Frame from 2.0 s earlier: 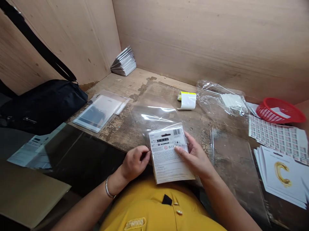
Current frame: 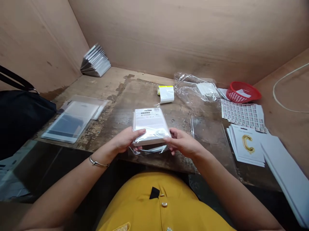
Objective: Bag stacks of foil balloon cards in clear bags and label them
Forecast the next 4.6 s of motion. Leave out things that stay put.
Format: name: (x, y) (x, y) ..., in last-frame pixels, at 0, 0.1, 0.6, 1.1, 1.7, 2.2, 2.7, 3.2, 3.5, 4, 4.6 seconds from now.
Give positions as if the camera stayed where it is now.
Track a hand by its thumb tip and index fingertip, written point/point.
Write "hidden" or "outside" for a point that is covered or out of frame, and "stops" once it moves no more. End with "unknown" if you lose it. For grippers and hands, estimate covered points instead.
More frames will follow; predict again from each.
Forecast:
stack of balloon cards in a clear bag: (150, 125) (150, 125) (148, 124) (146, 120) (145, 119) (144, 117) (147, 123) (146, 119) (144, 120) stops
left hand: (146, 129)/(146, 132) (145, 132)/(139, 129) (157, 165)/(157, 150) (160, 168)/(157, 149) (165, 168)/(158, 144) (164, 166)/(158, 143) (123, 122)/(126, 117) (139, 111)/(135, 105) (152, 156)/(155, 146) (159, 162)/(156, 145) (149, 144)/(153, 138)
right hand: (161, 139)/(162, 135) (161, 140)/(163, 136) (152, 137)/(148, 134) (147, 133)/(147, 133) (148, 129)/(147, 127) (145, 126)/(144, 126) (158, 125)/(162, 109) (154, 118)/(157, 110) (153, 131)/(152, 117) (150, 129)/(148, 126) (157, 133)/(152, 124)

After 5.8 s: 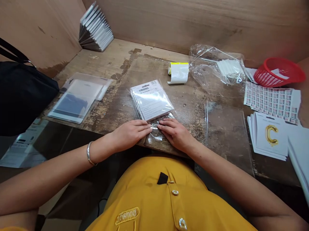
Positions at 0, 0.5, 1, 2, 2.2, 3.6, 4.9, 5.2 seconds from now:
stack of balloon cards in a clear bag: (152, 101) (152, 102) (152, 102) (151, 103) (153, 103) (158, 107) (160, 110) (158, 110)
right hand: (162, 131)/(156, 127) (152, 140)/(154, 141) (148, 143)/(147, 142) (149, 140)/(148, 143) (166, 147)/(167, 151) (224, 184)/(222, 190) (172, 135)/(167, 132) (172, 134)/(167, 131)

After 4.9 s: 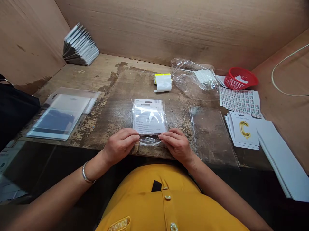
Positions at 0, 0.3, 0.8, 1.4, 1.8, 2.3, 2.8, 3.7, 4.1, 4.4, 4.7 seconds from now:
left hand: (136, 140)/(140, 139) (137, 143)/(142, 142) (135, 140)/(139, 139) (135, 127)/(131, 128) (133, 126)/(128, 126) (128, 125)/(129, 122) (128, 136)/(128, 122) (151, 83)/(149, 79) (158, 71)/(157, 76) (161, 75)/(160, 77) (165, 83)/(164, 79)
right hand: (163, 140)/(158, 138) (163, 139)/(158, 137) (162, 135)/(158, 138) (160, 118)/(160, 124) (159, 118)/(161, 124) (160, 118)/(160, 122) (167, 122)/(165, 116) (173, 74)/(174, 73) (166, 72)/(168, 68) (168, 78)/(169, 73) (163, 79)/(162, 76)

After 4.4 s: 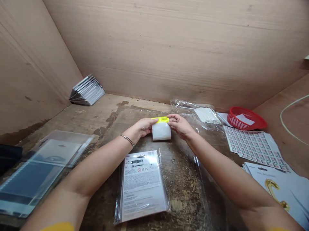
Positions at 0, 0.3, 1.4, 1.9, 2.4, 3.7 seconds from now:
yellow barcode label: (163, 119) (162, 121) (163, 123) (164, 123) hidden (143, 188)
left hand: (160, 119)/(159, 121) (164, 128)/(163, 124) (161, 122)/(162, 122) (159, 121)/(162, 122) (154, 122)/(156, 126) (133, 225)/(142, 209)
right hand: (167, 123)/(168, 118) (162, 123)/(160, 121) (162, 124)/(161, 121) (162, 125)/(162, 116) (172, 131)/(171, 133) (145, 183)/(148, 189)

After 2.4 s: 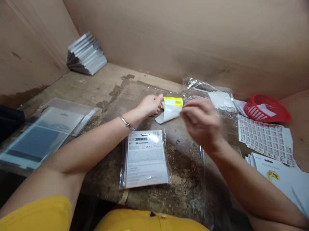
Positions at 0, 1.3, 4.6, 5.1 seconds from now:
roll of yellow labels: (171, 107) (169, 101) stops
left hand: (164, 100)/(165, 105) (136, 194)/(145, 181) unknown
right hand: (186, 111)/(183, 114) (148, 160)/(151, 165) (32, 224)/(37, 212) (154, 227)/(146, 199)

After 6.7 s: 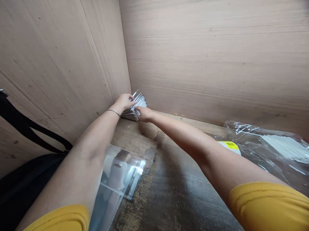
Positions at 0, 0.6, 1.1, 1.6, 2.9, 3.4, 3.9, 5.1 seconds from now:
small batch of white balloon cards: (136, 99) (136, 98) (135, 98) (161, 95) (205, 220) stops
left hand: (133, 103)/(134, 100) (133, 105)/(134, 101) (132, 108)/(133, 102) (150, 112)/(154, 98) (134, 108)/(132, 101) (132, 108)/(134, 103) (131, 109)/(133, 102) (137, 113)/(133, 108)

